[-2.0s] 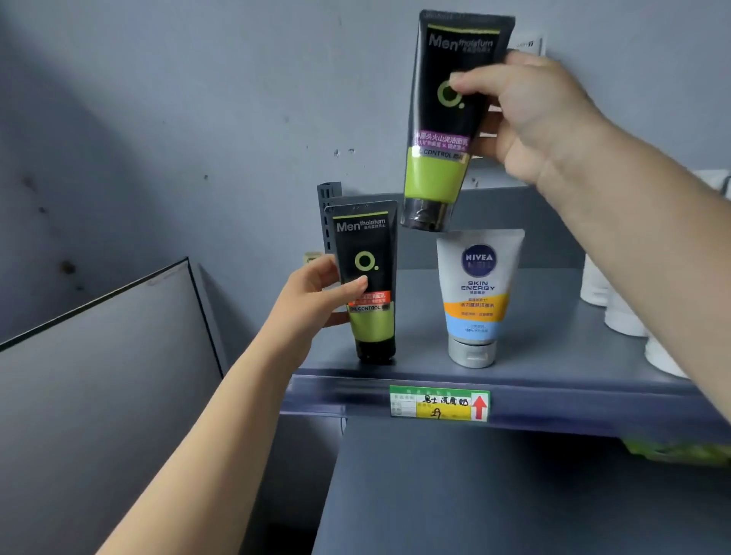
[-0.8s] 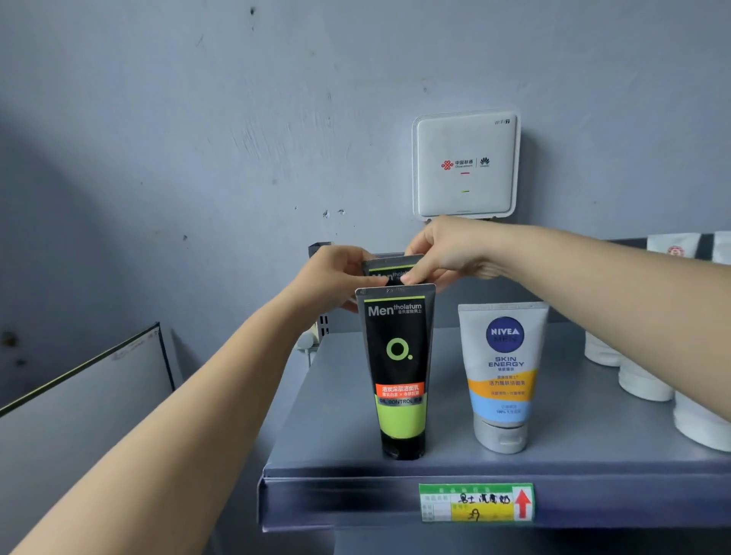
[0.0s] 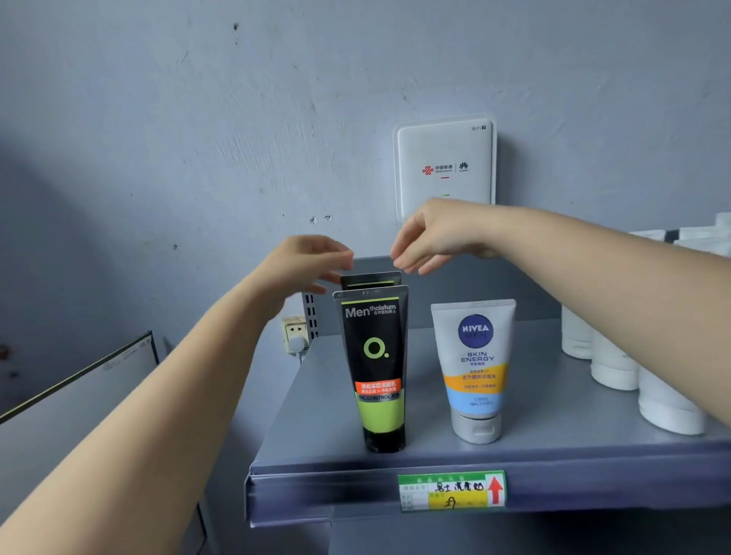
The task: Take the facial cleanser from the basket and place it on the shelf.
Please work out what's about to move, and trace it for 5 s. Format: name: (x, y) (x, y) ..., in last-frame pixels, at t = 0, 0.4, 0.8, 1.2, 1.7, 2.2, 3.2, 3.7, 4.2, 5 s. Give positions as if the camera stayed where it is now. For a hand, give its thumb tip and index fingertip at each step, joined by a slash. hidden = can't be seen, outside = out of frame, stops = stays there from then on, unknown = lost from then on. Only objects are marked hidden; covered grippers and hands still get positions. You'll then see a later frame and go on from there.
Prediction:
left hand: (355, 257)/(355, 261) (461, 210)/(449, 186) outside outside outside unknown
right hand: (394, 267)/(391, 265) (504, 207)/(494, 197) outside outside unknown

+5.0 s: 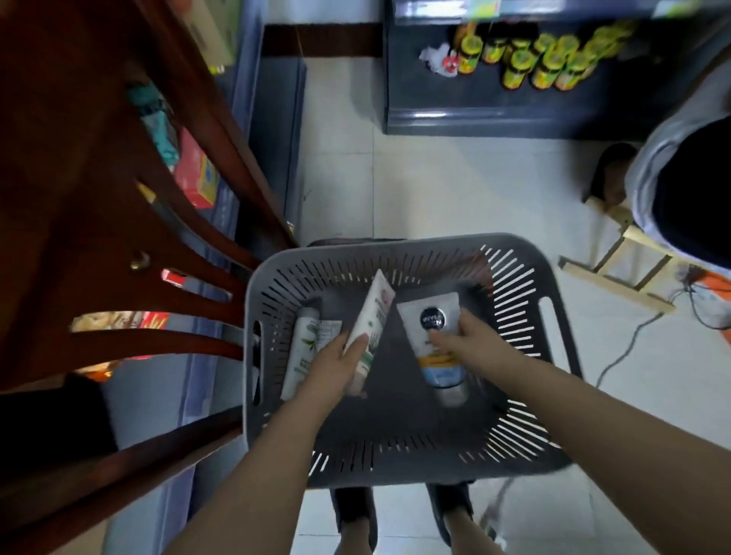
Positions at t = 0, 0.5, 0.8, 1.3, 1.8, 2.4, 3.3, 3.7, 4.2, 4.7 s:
Nivea Men cleanser tube: (437, 347) (442, 317) hidden hidden hidden hidden hidden hidden hidden hidden
white Dabao tube with seaweed print: (369, 332) (223, 342) hidden hidden hidden hidden hidden hidden hidden hidden
left hand: (365, 333)/(363, 334) (174, 407)/(257, 412) unknown
right hand: (429, 336)/(428, 320) (408, 245)/(399, 219) unknown

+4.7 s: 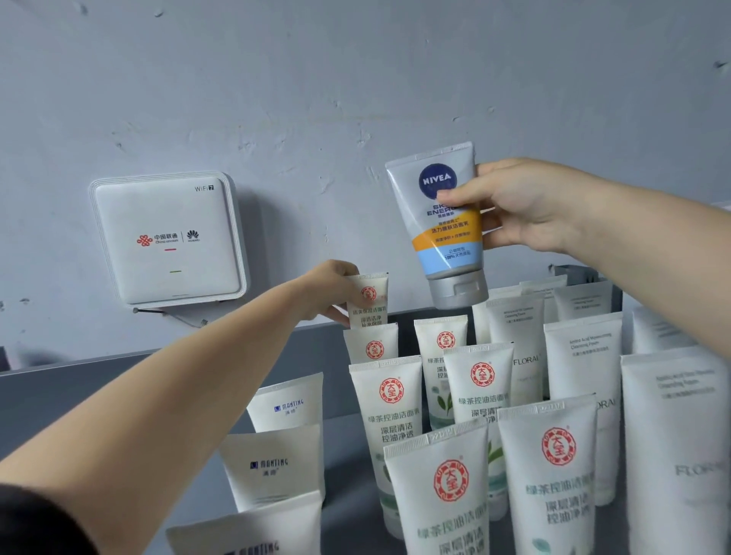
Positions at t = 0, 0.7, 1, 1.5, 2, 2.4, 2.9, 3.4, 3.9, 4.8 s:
Nivea Men cleanser tube: (443, 225) (429, 245) (427, 240) (349, 207) outside outside outside (1, 541) (1, 541) hidden
white Dabao tube with seaweed print: (368, 315) (373, 318) (368, 318) (376, 338) hidden hidden hidden hidden hidden hidden
left hand: (372, 306)/(366, 284) (370, 321)/(365, 326) (360, 327)/(356, 323) (243, 113)/(263, 162) outside outside outside outside (65, 409)/(100, 345) unknown
right hand: (432, 203)/(433, 196) (419, 225)/(419, 215) (417, 219)/(420, 209) (345, 170)/(346, 152) outside outside outside (19, 473)/(53, 452) (177, 379)/(199, 348) unknown

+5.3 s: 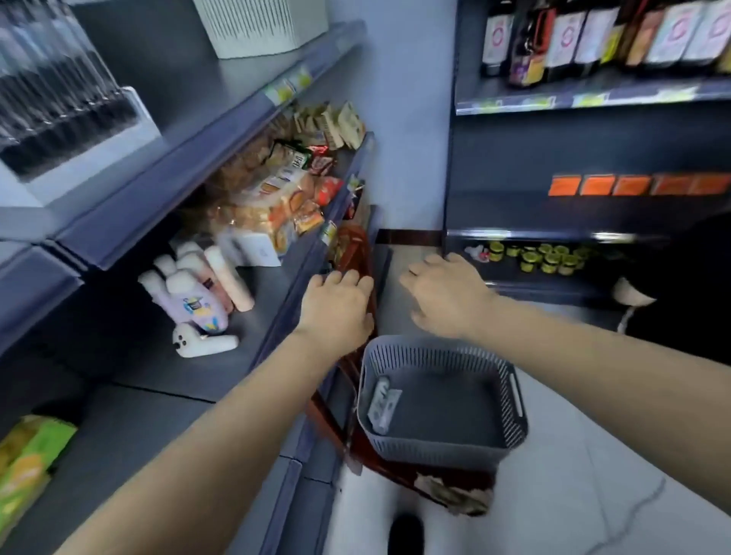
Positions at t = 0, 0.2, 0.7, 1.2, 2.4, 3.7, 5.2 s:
white Dabao tube with green tea leaf print: (378, 400) (378, 400) (378, 400) (388, 400) (444, 420) (360, 261) hidden
white Manting tube with blue logo: (389, 410) (389, 410) (389, 410) (389, 410) (389, 411) (288, 299) hidden
left hand: (372, 309)/(366, 283) (379, 332)/(378, 315) (389, 392)/(387, 383) (385, 406)/(382, 392) (391, 411)/(385, 398) (275, 285)/(263, 274) unknown
right hand: (408, 304)/(405, 277) (417, 325)/(419, 313) (421, 387)/(422, 380) (427, 417)/(426, 414) (437, 418)/(443, 412) (347, 245)/(344, 232) unknown

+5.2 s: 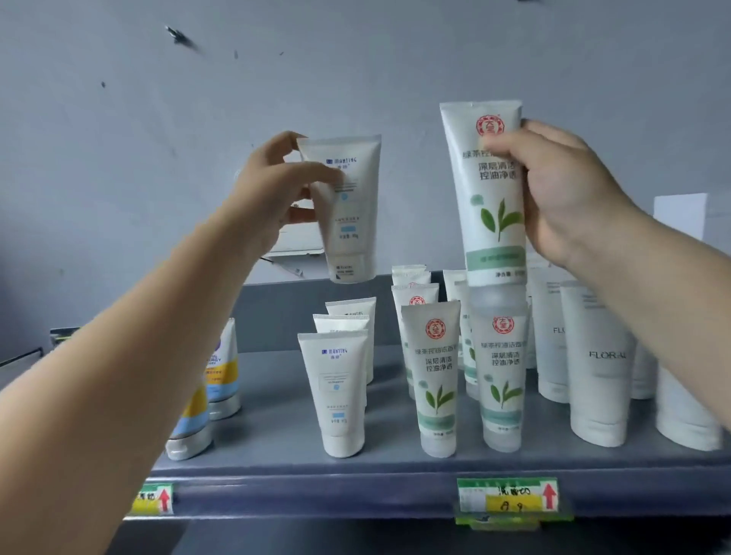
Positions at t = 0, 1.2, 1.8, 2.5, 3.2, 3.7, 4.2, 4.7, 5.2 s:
white Dabao tube with green tea leaf print: (492, 206) (429, 192) (434, 197) (447, 246) (455, 270) (457, 266) (457, 266) hidden hidden
white Manting tube with blue logo: (346, 208) (353, 288) (355, 298) stops
left hand: (341, 179)/(323, 159) (348, 283)/(346, 268) (344, 310)/(351, 297) (420, 225)/(423, 221) (442, 267)/(444, 271) (445, 255)/(444, 257) (345, 239)/(346, 229) (241, 273)/(244, 242) (80, 324)/(97, 297)
right hand: (475, 139)/(475, 137) (438, 162)/(441, 153) (449, 169)/(452, 157) (454, 229)/(451, 222) (471, 266)/(466, 267) (471, 252)/(464, 253) (403, 223)/(400, 220) (257, 281)/(266, 267) (121, 335)/(134, 314)

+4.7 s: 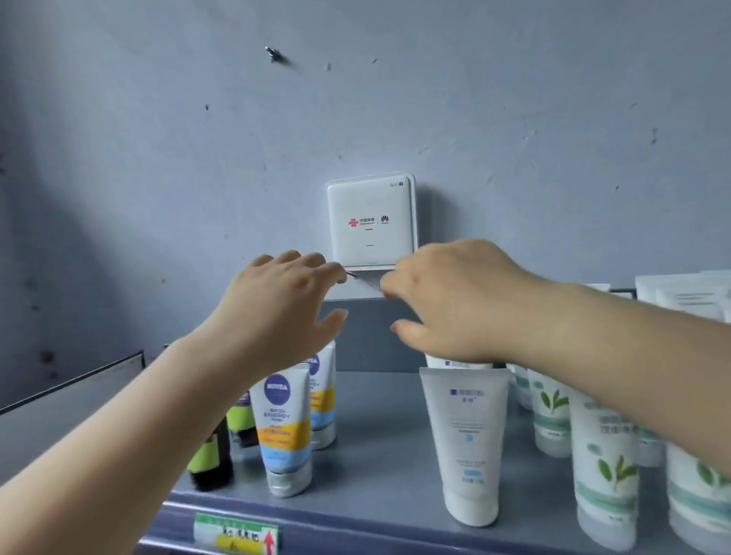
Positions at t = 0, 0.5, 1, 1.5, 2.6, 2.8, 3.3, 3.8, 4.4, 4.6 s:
black and green Mentholatum tube with orange band: (208, 441) (208, 441) (208, 441) (200, 412) (193, 406) stops
Nivea Men cleanser tube: (282, 427) (282, 427) (282, 427) (282, 427) (282, 427) (282, 427) (293, 417) (298, 413) stops
left hand: (357, 294)/(357, 259) (196, 345)/(209, 315) (153, 368)/(159, 336) (184, 378)/(189, 367) (184, 344)/(181, 323) (221, 358)/(225, 333) (279, 359)/(286, 348) (281, 356)/(286, 346) (293, 349)/(303, 316) (344, 368)/(349, 334)
right hand: (382, 306)/(386, 288) (236, 361)/(245, 336) (210, 368)/(223, 339) (195, 366)/(216, 348) (234, 350)/(246, 330) (266, 372)/(281, 352) (294, 380)/(299, 361) (297, 373)/(302, 353) (316, 361)/(328, 331) (382, 366)/(390, 337)

